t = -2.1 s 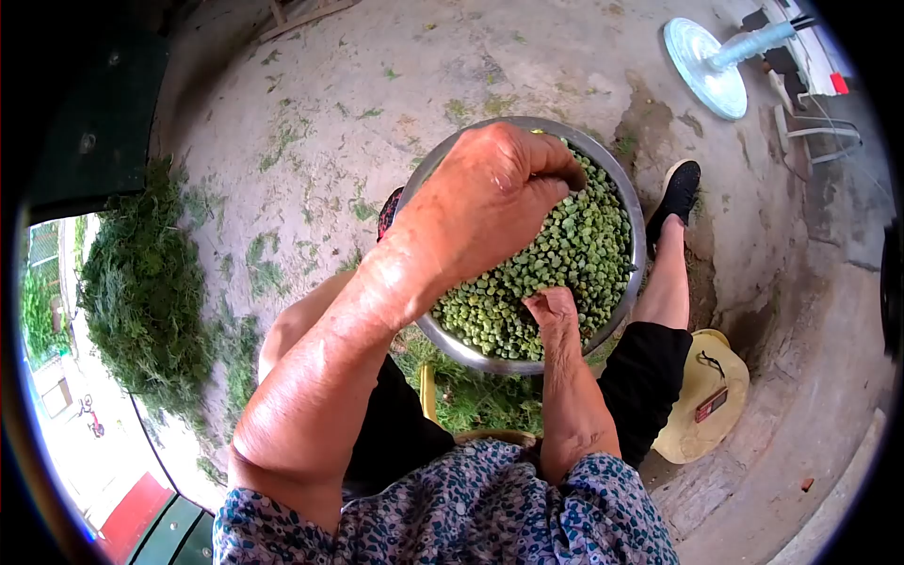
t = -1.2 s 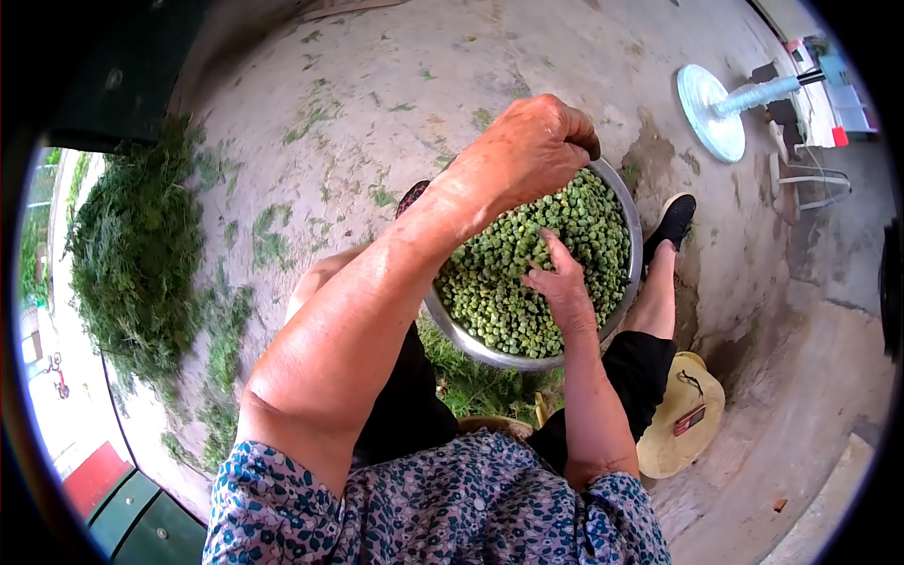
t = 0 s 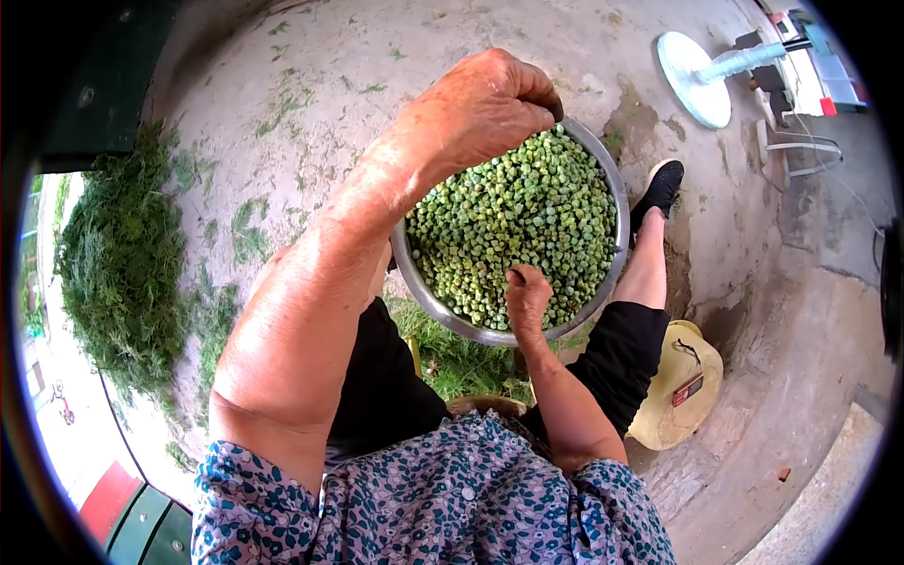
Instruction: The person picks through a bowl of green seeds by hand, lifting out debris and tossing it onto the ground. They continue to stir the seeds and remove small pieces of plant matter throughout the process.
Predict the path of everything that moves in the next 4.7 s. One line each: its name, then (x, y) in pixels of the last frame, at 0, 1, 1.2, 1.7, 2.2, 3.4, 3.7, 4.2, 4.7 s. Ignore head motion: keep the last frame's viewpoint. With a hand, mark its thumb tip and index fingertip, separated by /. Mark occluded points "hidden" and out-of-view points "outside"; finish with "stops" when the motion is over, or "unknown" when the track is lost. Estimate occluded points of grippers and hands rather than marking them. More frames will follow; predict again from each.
small piece of plant debris: (516, 274) (547, 289) (562, 312) (512, 385) hidden hidden hidden hidden hidden
left hand: (548, 121)/(550, 108) (525, 212)/(534, 198) (557, 302)/(551, 266) (508, 377)/(513, 363) (479, 329)/(484, 316) (515, 332)/(515, 325) (515, 336)/(516, 326) (532, 349)/(530, 346) (528, 361)/(520, 345)
right hand: (511, 271)/(514, 268) (553, 286)/(546, 284) (566, 317)/(562, 314) (514, 404)/(521, 398) (516, 383)/(511, 377) (505, 377)/(499, 368) (587, 387)/(573, 370) (531, 367)/(533, 348) (526, 358)/(525, 348)

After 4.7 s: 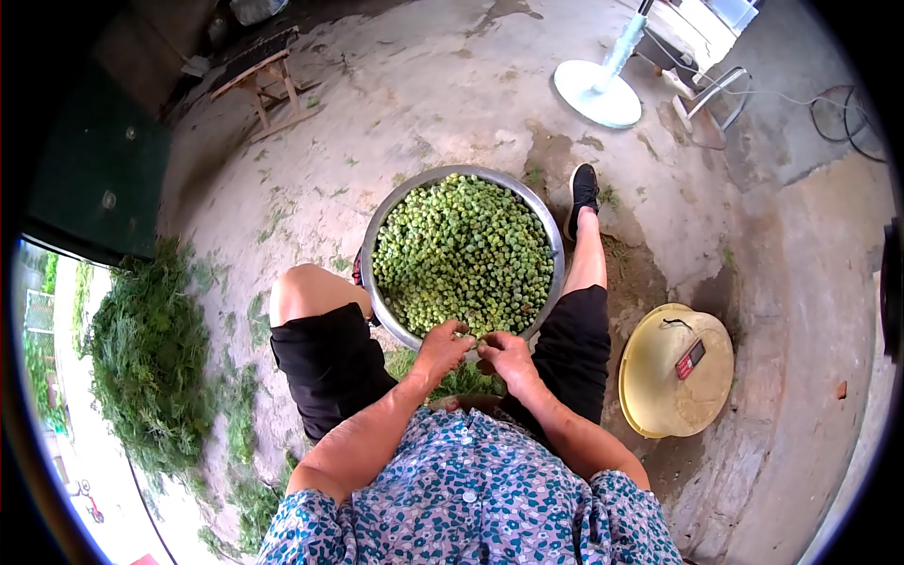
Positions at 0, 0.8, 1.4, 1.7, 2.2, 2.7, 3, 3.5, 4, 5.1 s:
left hand: (471, 339)/(468, 335) (433, 246)/(430, 226) (409, 181)/(408, 172) (409, 183)/(406, 174) (411, 187)/(408, 178) (411, 185)/(411, 177) (415, 199)/(414, 190) (439, 235)/(449, 227) (456, 272)/(475, 265) (443, 191)/(449, 180)
right hand: (479, 347)/(480, 342) (499, 321)/(495, 320) (471, 278)/(475, 263) (469, 271)/(469, 267) (460, 281)/(457, 281) (458, 284)/(456, 285) (462, 278)/(461, 279) (462, 242)/(461, 240) (456, 373)/(448, 371) (471, 313)/(455, 292)

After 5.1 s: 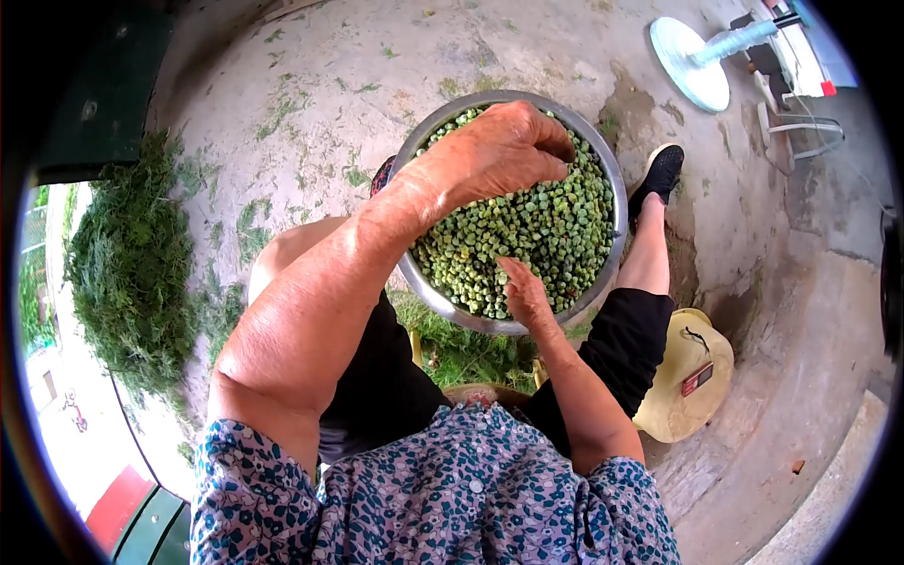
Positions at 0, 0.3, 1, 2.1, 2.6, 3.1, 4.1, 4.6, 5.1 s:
small piece of plant debris: hidden hidden hidden (554, 282) (556, 343) (509, 357) hidden hidden hidden
left hand: (561, 172)/(566, 149) (559, 159)/(561, 138) (557, 153)/(562, 133) (552, 289)/(551, 274) (554, 334)/(559, 327) (499, 348)/(503, 343) (500, 301)/(495, 289) (494, 301)/(494, 297) (499, 301)/(500, 298)
right hand: (512, 284)/(499, 256) (523, 259)/(525, 241) (513, 220)/(521, 209) (549, 286)/(544, 281) (562, 354)/(562, 350) (516, 372)/(513, 366) (522, 349)/(520, 341) (553, 267)/(551, 264) (547, 263)/(545, 261)

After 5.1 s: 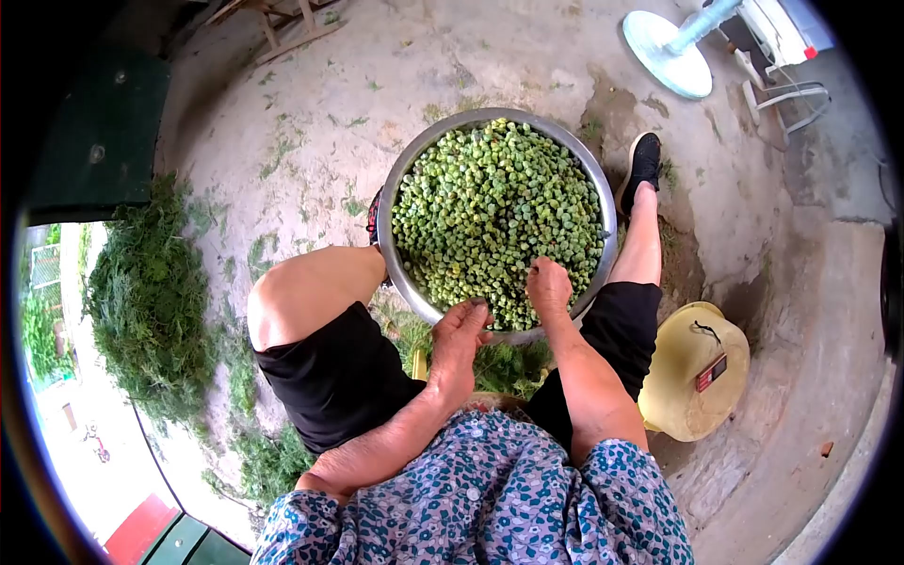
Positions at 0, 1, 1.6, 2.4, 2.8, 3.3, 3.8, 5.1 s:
heap of green seeds: (497, 223) (502, 241) (496, 231) stops
left hand: (482, 308)/(485, 306) (492, 331)/(492, 314) (455, 312)/(456, 301) (477, 325)/(483, 315) (479, 324)/(485, 314) (472, 309)/(477, 305) (483, 324)/(482, 314) (467, 319)/(470, 308)
right hand: (537, 271)/(536, 269) (497, 368)/(499, 359) (501, 317)/(492, 301) (497, 276)/(500, 271) (497, 271)/(497, 271) (499, 314)/(499, 315) (505, 358)/(512, 351) (503, 276)/(501, 278)

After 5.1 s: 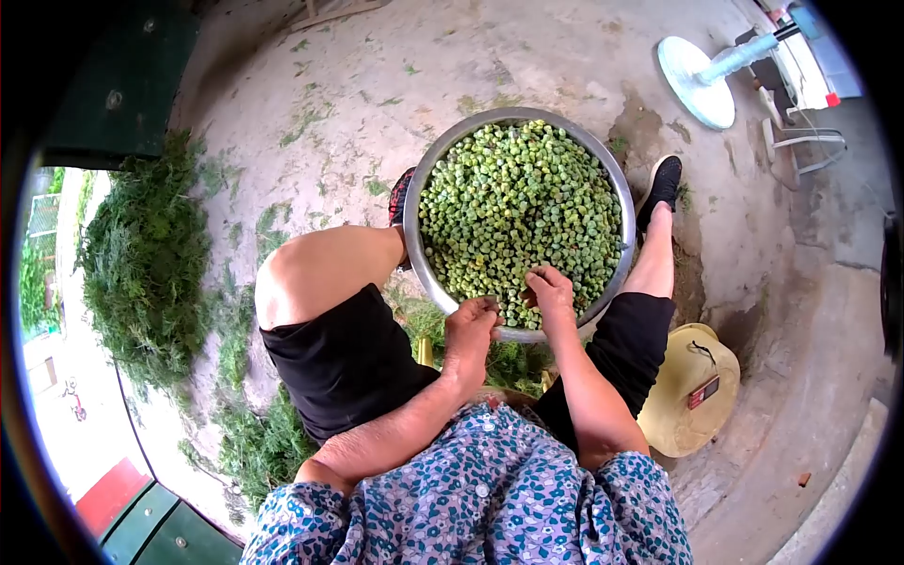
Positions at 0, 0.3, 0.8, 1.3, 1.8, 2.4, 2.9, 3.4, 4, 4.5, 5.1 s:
left hand: (493, 310)/(497, 301) (507, 305)/(508, 301) (510, 310)/(512, 309) (508, 313)/(510, 307) (529, 332)/(535, 316) (552, 363)/(561, 350) (543, 343)/(551, 333) (501, 306)/(500, 294) (470, 270)/(477, 263) (392, 60)/(403, 58) (423, 47)/(437, 46)
right hand: (528, 274)/(526, 275) (531, 309)/(528, 308) (546, 332)/(542, 333) (536, 342)/(532, 343) (502, 356)/(498, 344) (506, 279)/(511, 277) (494, 267)/(501, 266) (529, 299)/(532, 295) (511, 367)/(510, 358) (506, 306)/(502, 305) (514, 258)/(500, 244)

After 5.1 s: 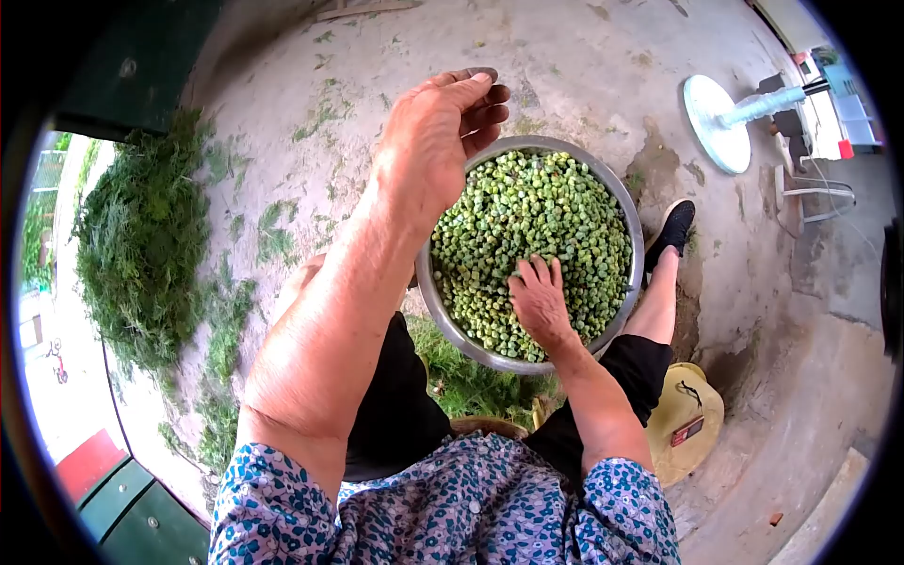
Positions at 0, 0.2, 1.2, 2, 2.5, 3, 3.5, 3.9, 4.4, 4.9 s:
left hand: (477, 78)/(490, 77) (484, 80)/(498, 81) (503, 79)/(511, 84) (506, 81)/(513, 82) (509, 78)/(518, 82) (513, 82)/(522, 86) (514, 86)/(522, 90) (519, 86)/(527, 90) (536, 149)/(542, 149) (529, 160)/(537, 157)
right hand: (525, 294)/(513, 279) (557, 309)/(550, 298) (549, 306)/(538, 293) (480, 284)/(471, 268) (535, 326)/(529, 313) (561, 292)/(567, 288) (564, 296)/(565, 289) (553, 296)/(558, 287) (564, 305)/(570, 296) (555, 298)/(560, 295)

